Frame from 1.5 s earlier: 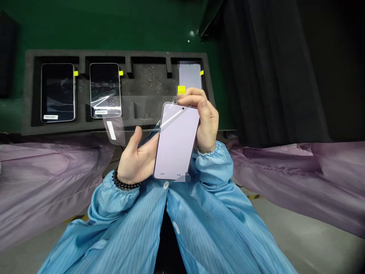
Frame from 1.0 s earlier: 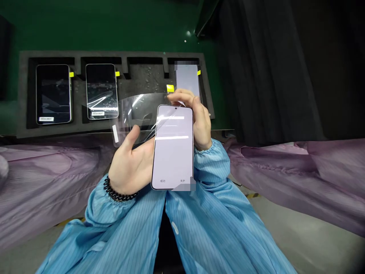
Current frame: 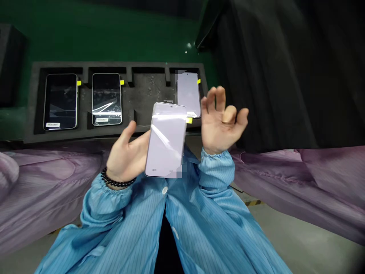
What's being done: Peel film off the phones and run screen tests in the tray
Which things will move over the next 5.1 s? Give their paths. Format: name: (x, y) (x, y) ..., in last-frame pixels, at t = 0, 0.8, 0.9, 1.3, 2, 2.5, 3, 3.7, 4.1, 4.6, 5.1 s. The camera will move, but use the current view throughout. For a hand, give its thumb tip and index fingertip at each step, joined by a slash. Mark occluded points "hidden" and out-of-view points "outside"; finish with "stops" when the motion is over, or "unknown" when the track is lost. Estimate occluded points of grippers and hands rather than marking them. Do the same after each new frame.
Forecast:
smartphone with silver frame: (167, 140) (152, 83) stops
clear protective film with yellow tab: (168, 139) (152, 83) stops
left hand: (134, 118)/(170, 123) (138, 123)/(145, 104) (144, 128)/(142, 101) (148, 129)/(149, 109) (147, 130)/(150, 109) (147, 129)/(150, 110) (147, 129)/(149, 107) (146, 128)/(144, 102) (146, 129)/(145, 104) (139, 115)/(140, 94) (157, 98)/(156, 85)
right hand: (246, 112)/(201, 123) (194, 118)/(187, 115) (188, 120)/(186, 108) (187, 122)/(184, 109) (186, 122)/(184, 110) (187, 122)/(184, 109) (188, 122)/(185, 108) (189, 122)/(188, 102) (188, 122)/(188, 102) (199, 94)/(198, 89) (200, 96)/(199, 85)

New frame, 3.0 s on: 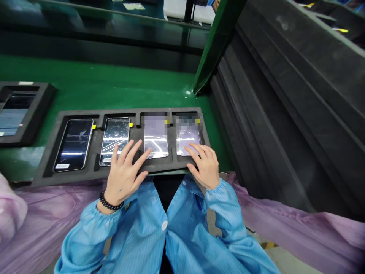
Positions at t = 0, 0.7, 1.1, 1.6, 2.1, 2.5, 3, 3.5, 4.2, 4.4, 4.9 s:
black foam four-slot tray: (133, 144) (133, 144) (133, 144) (133, 144) (133, 144) (133, 144) (147, 144) (154, 143) stops
left hand: (148, 170)/(152, 149) (147, 171)/(147, 147) (147, 171)/(148, 148) (142, 160)/(145, 139) (159, 140)/(158, 127) (109, 130)/(101, 117) (81, 158)/(55, 152) (111, 155)/(73, 139) (76, 176)/(57, 156) (76, 203)/(74, 181) (68, 185)/(71, 161)
right hand: (187, 163)/(185, 148) (188, 164)/(187, 144) (188, 164)/(187, 144) (197, 136)/(196, 129) (197, 137)/(196, 127) (198, 146)/(198, 130) (183, 137)/(180, 127) (155, 144)/(143, 139) (149, 145)/(141, 136) (144, 151)/(138, 148) (139, 142)/(136, 131)

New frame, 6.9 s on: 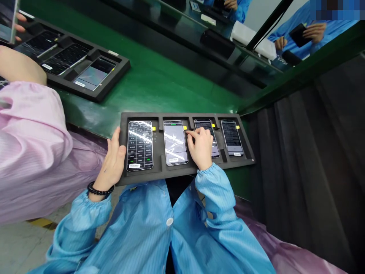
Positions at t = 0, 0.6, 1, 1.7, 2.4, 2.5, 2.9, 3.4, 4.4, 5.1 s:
left hand: (123, 145)/(117, 127) (126, 147)/(120, 128) (127, 146)/(120, 129) (127, 145)/(124, 128) (122, 153)/(136, 156) (123, 146)/(137, 143) (132, 139)/(140, 130) (134, 137)/(138, 124) (120, 133)/(120, 119) (132, 132)/(135, 124)
right hand: (190, 135)/(185, 133) (190, 136)/(183, 131) (191, 140)/(181, 135) (177, 146)/(175, 141) (184, 143)/(178, 141) (180, 145)/(176, 138) (179, 134)/(175, 129) (185, 134)/(182, 124) (175, 131)/(175, 122) (182, 139)/(180, 132)

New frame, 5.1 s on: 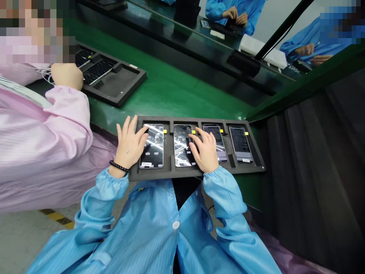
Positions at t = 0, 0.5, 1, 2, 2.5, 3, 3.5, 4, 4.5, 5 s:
left hand: (146, 134)/(149, 127) (158, 134)/(161, 125) (144, 146)/(149, 135) (137, 155)/(143, 146) (140, 152)/(145, 141) (150, 152)/(155, 143) (140, 157)/(147, 140) (133, 164)/(145, 154) (144, 165)/(152, 150) (147, 164)/(155, 150)
right hand: (191, 142)/(188, 136) (193, 143)/(188, 139) (184, 146)/(182, 138) (176, 152)/(174, 145) (196, 159)/(191, 152) (199, 161)/(193, 154) (188, 151)/(185, 144) (189, 158)/(186, 152) (195, 165)/(189, 159) (200, 170)/(193, 164)

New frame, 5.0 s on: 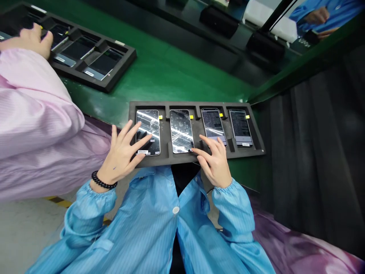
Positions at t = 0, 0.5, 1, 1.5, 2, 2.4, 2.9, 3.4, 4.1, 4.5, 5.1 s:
left hand: (143, 152)/(151, 138) (124, 164)/(136, 148) (120, 168)/(134, 154) (132, 168)/(142, 153) (124, 170)/(135, 144) (130, 131)/(136, 112) (148, 120)/(154, 111) (150, 119)/(154, 113) (144, 121)/(144, 115) (146, 124)/(143, 115) (146, 146)/(142, 132)
right hand: (199, 155)/(192, 150) (185, 155)/(182, 152) (177, 153)/(174, 152) (150, 162)/(147, 154) (192, 149)/(183, 148) (188, 124)/(184, 120) (173, 118)/(171, 114) (175, 117)/(173, 113) (191, 116)/(189, 113) (190, 118)/(189, 115) (193, 138)/(190, 133)

